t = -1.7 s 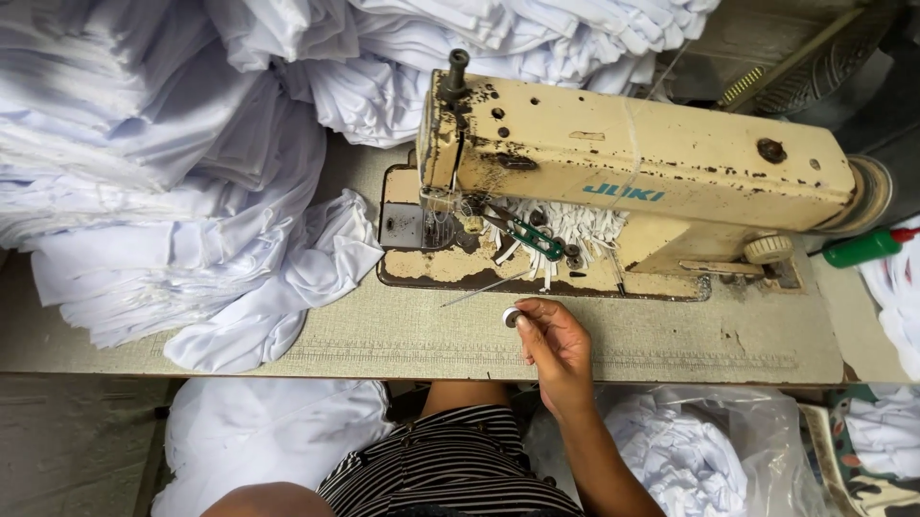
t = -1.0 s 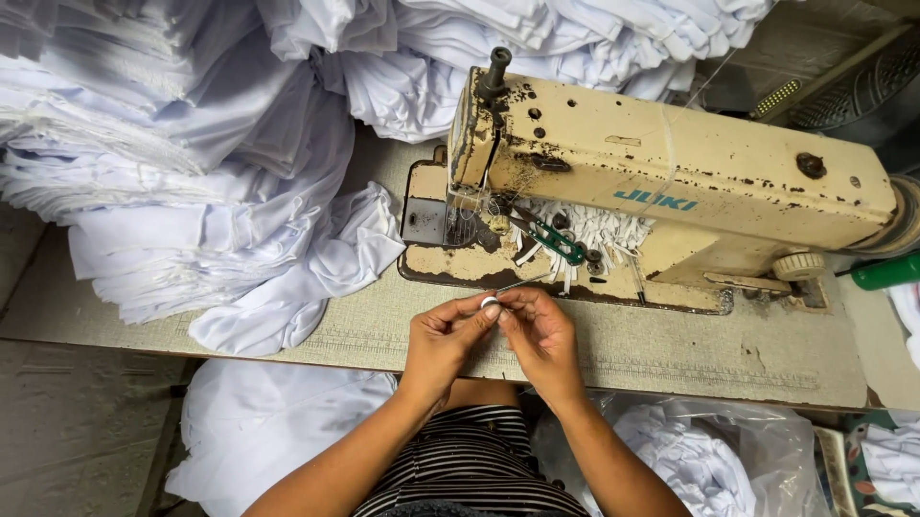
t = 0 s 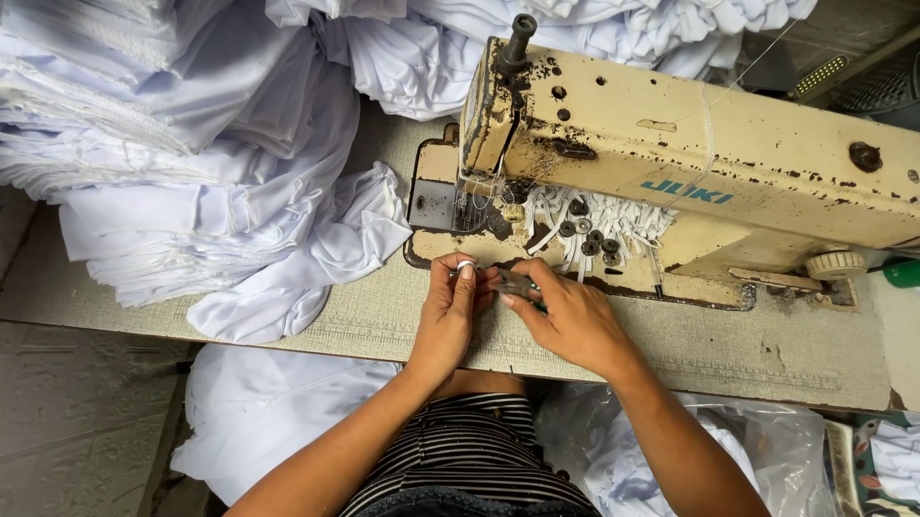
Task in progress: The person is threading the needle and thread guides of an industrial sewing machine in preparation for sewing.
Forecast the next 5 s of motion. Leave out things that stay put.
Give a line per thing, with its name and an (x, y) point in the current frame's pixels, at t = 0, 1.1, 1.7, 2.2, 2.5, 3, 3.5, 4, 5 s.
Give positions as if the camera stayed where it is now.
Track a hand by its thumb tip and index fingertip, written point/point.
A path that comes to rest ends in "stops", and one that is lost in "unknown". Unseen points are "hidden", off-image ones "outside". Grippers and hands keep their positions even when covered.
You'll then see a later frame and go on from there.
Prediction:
metal bobbin with white thread: (466, 269) (485, 278) (510, 287) (635, 261) (653, 249) stops
green thread snips: (515, 284) (522, 265) (564, 221) (564, 221) (564, 221) (564, 221) (582, 234) (570, 232) (541, 228)
left hand: (467, 265)/(477, 259) (487, 285)/(495, 279) (515, 292)/(520, 283) (568, 303)/(569, 282) (566, 253)/(589, 258) (565, 271)/(590, 281) (565, 254)/(580, 218) (566, 249)/(566, 240) (596, 287)/(603, 294)
right hand: (516, 299)/(517, 274) (525, 273)/(517, 264) (522, 292)/(512, 272) (639, 274)/(640, 258) (656, 262)/(664, 236) (594, 313)/(584, 306) (664, 309)/(658, 302) (640, 303)/(642, 302) (617, 315)/(618, 313)

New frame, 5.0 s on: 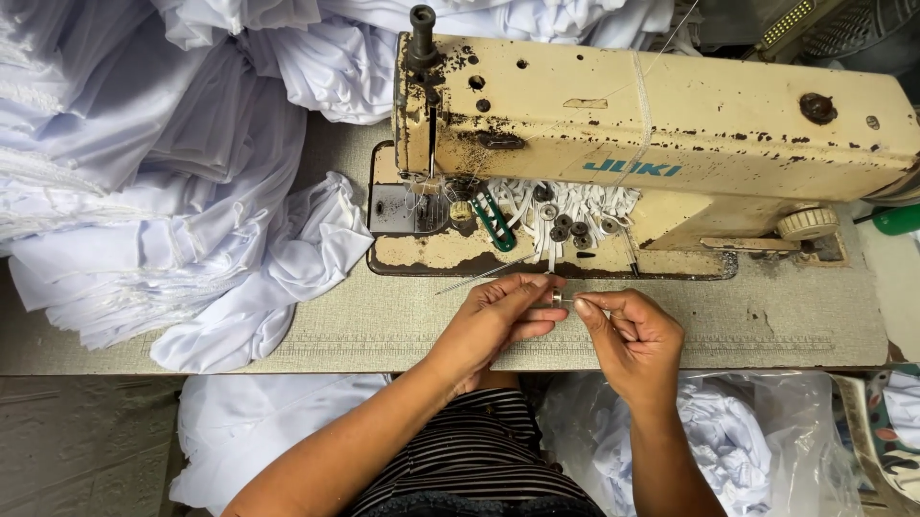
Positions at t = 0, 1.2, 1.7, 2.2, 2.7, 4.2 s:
small metal bobbin: (556, 297) (548, 297) (551, 313) (563, 327) (551, 298) (678, 271)
thin metal rod: (482, 276) (482, 276) (482, 276) (482, 276) (482, 276) (724, 307)
left hand: (548, 278)/(562, 282) (547, 309)/(546, 286) (551, 326)/(551, 306) (562, 338)/(563, 327) (554, 311)/(544, 289) (639, 303)/(654, 284)
right hand: (574, 303)/(575, 301) (548, 333)/(541, 328) (554, 332)/(546, 333) (555, 329)/(550, 334) (557, 329)/(561, 317) (677, 274)/(692, 267)

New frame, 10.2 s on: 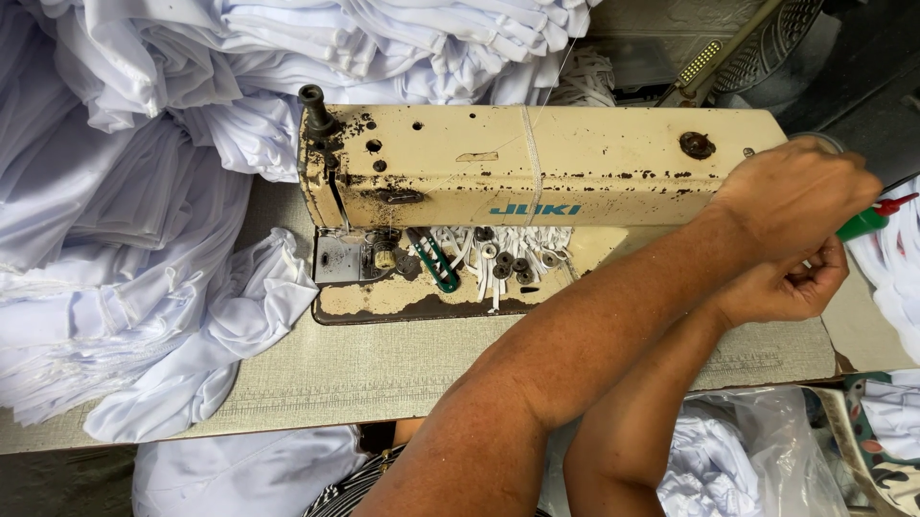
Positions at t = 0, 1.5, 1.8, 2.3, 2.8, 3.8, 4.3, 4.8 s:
left hand: (828, 191)/(828, 213) (829, 191)/(827, 212) (834, 191)/(829, 211) (837, 194)/(831, 210) (830, 192)/(828, 213) (837, 192)/(830, 210) (838, 193)/(831, 211) (846, 200)/(830, 218)

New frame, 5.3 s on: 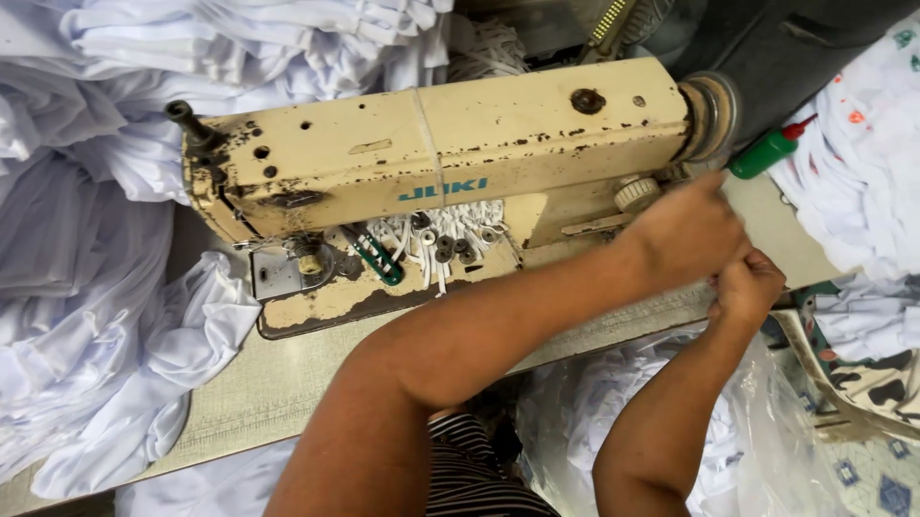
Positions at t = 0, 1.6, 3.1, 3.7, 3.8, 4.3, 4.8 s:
small metal bobbin: hidden hidden (512, 316) (499, 300) (503, 298) (609, 254) (600, 253)
thin metal rod: hidden (543, 308) (478, 348) (475, 278) (478, 276) (565, 270) (581, 264)
left hand: (709, 256)/(705, 254) (556, 313)/(563, 302) (471, 341)/(482, 318) (488, 315)/(482, 290) (489, 314)/(484, 290) (535, 286)/(550, 280) (543, 290)/(563, 281)
right hand: (727, 248)/(728, 254) (795, 213)/(803, 210) (536, 293)/(489, 285) (519, 306)/(508, 287) (518, 304)/(512, 286) (608, 263)/(618, 241) (600, 261)/(610, 240)

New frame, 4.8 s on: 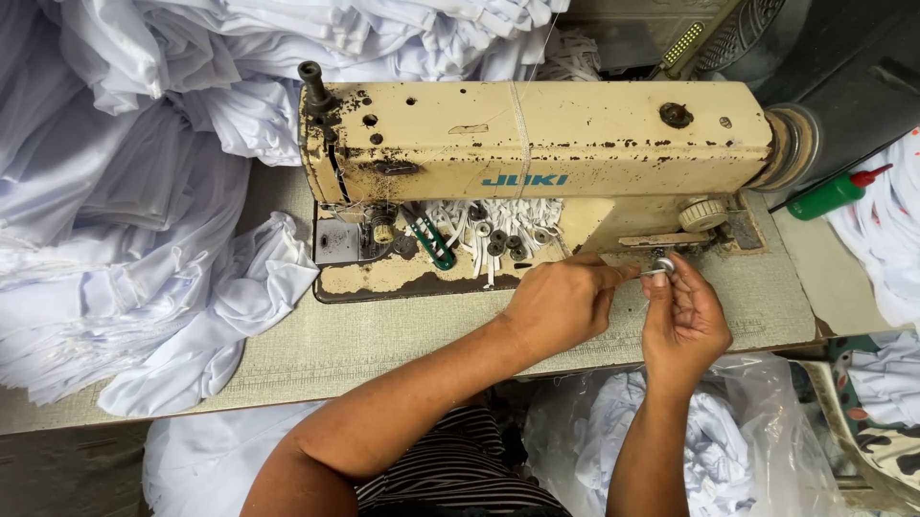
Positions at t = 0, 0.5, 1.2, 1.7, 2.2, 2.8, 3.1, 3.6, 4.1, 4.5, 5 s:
small metal bobbin: (663, 267) (730, 270) hidden hidden (836, 171) (837, 172) hidden hidden hidden hidden (842, 190)
left hand: (605, 293)/(625, 287) (709, 278)/(710, 272) (804, 166)/(794, 183) (798, 155)/(813, 162) (796, 161)/(814, 167) (800, 163)/(816, 167) (797, 166)/(816, 168) (797, 165)/(815, 167) (802, 163)/(818, 167) (802, 164)/(817, 168) (827, 183)/(794, 198)
right hand: (661, 275)/(675, 255) (720, 273)/(742, 265) (811, 176)/(847, 164) (807, 190)/(817, 186) (805, 196)/(816, 190) (804, 198)/(815, 191) (805, 197)/(816, 191) (802, 199)/(814, 192) (800, 198)/(814, 193) (801, 200)/(812, 194) (835, 203)/(863, 195)

